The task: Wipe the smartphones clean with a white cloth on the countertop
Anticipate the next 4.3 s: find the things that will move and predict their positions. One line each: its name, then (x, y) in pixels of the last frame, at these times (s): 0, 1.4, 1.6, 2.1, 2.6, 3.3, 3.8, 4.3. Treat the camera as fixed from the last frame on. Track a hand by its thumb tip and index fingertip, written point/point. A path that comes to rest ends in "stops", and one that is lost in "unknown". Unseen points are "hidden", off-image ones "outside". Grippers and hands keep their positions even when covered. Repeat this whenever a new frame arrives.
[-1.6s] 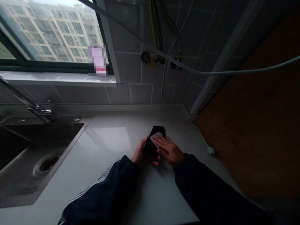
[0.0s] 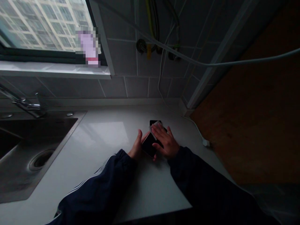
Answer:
small white cloth: (157, 128) (147, 140) (147, 139) (152, 133) (147, 140) (159, 127) (151, 138) (153, 137)
right hand: (152, 145)/(151, 128) (148, 162)/(142, 144) (146, 164)/(142, 145) (147, 157)/(146, 135) (146, 166)/(141, 146) (154, 144)/(153, 127) (149, 160)/(143, 145) (151, 154)/(146, 142)

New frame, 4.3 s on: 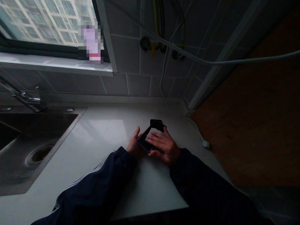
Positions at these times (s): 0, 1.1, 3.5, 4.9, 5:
left hand: (140, 127)/(154, 129) (143, 127)/(159, 130) (155, 147)/(158, 132) (143, 128)/(152, 127) (143, 128)/(151, 127)
right hand: (152, 153)/(146, 140) (151, 148)/(149, 131) (151, 153)/(144, 142) (153, 145)/(149, 135) (152, 150)/(147, 141)

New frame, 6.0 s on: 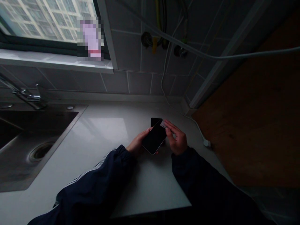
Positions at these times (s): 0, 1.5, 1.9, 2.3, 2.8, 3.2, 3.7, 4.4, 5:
pink smartphone with black screen: (155, 138) (151, 131) (150, 129) (156, 131) (156, 131) (158, 133) (156, 142) (154, 141) (153, 139)
small white cloth: (164, 124) (154, 130) (151, 133) (157, 129) (156, 129) (160, 124) (165, 127) (161, 123) (159, 123)
left hand: (151, 130)/(159, 127) (145, 126)/(151, 126) (144, 127)/(149, 123) (149, 129)/(152, 124) (149, 129)/(155, 123) (154, 140)/(160, 127) (155, 140)/(163, 129) (153, 136)/(161, 128) (147, 130)/(156, 125)
right hand: (167, 129)/(162, 123) (152, 152)/(151, 131) (151, 157)/(145, 138) (155, 145)/(150, 134) (152, 148)/(149, 131) (156, 144)/(160, 123) (166, 132)/(163, 121) (157, 142)/(154, 127) (161, 139)/(157, 125)

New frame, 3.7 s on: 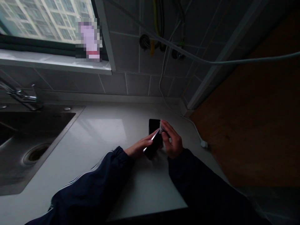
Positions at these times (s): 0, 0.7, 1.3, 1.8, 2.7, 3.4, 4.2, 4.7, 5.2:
pink smartphone with black screen: (154, 143) (152, 142) (151, 140) (149, 135) (148, 137) (152, 141) (153, 140) (150, 135) (148, 133)
small white cloth: (163, 128) (159, 124) (157, 124) (151, 131) (151, 133) (156, 128) (162, 125) (162, 121) (154, 128)
left hand: (153, 141)/(160, 130) (151, 137)/(158, 129) (145, 131)/(154, 126) (142, 127)/(155, 131) (142, 127)/(153, 133) (149, 134)/(158, 131) (149, 133)/(158, 127) (145, 129)/(156, 128) (142, 129)/(148, 125)
right hand: (164, 133)/(161, 122) (154, 144)/(152, 128) (158, 140)/(154, 126) (155, 143)/(150, 133) (156, 145)/(152, 141) (155, 146)/(152, 130) (166, 130)/(161, 123) (166, 132)/(163, 120) (156, 142)/(151, 132)

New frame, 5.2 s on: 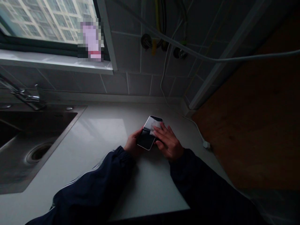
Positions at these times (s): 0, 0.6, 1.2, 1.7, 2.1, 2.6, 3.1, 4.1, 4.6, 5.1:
pink smartphone with black screen: (150, 133) (147, 127) (148, 130) (145, 128) (145, 130) (144, 130) (146, 129) (154, 136) (151, 133) (149, 131)
small white cloth: (156, 128) (150, 139) (152, 138) (155, 136) (157, 135) (156, 134) (152, 137) (161, 123) (153, 130) (152, 135)
left hand: (144, 128)/(149, 125) (142, 125)/(151, 122) (147, 131)/(150, 125) (145, 132)/(149, 125) (144, 131)/(149, 125) (147, 133)/(148, 123) (145, 131)/(151, 125) (149, 138)/(158, 136) unknown
right hand: (158, 142)/(152, 132) (154, 149)/(145, 142) (154, 146)/(149, 137) (156, 143)/(151, 137) (158, 140)/(154, 134) (157, 141)/(153, 136) (154, 148)/(151, 139) (157, 141)/(161, 123) (151, 150)/(150, 136) (152, 146)/(151, 132)

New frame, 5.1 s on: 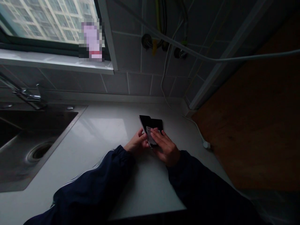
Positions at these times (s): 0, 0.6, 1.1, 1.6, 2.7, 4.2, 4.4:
pink smartphone with black screen: (149, 131) (158, 125) (148, 132) (143, 129) (151, 140) (152, 144) (147, 133)
small white cloth: (152, 135) (166, 139) (158, 144) (165, 131) (153, 128) (152, 127) (144, 139)
left hand: (147, 134)/(151, 127) (150, 134)/(150, 124) (149, 139)/(151, 122) (133, 122)/(149, 123) (145, 129)/(159, 133) (146, 132)/(161, 135) (140, 126)/(157, 132)
right hand: (152, 146)/(151, 132) (166, 128)/(165, 126) (158, 133)/(156, 133) (168, 127)/(167, 126) (152, 154)/(149, 133) (152, 157)/(151, 132) (149, 170)/(143, 142)

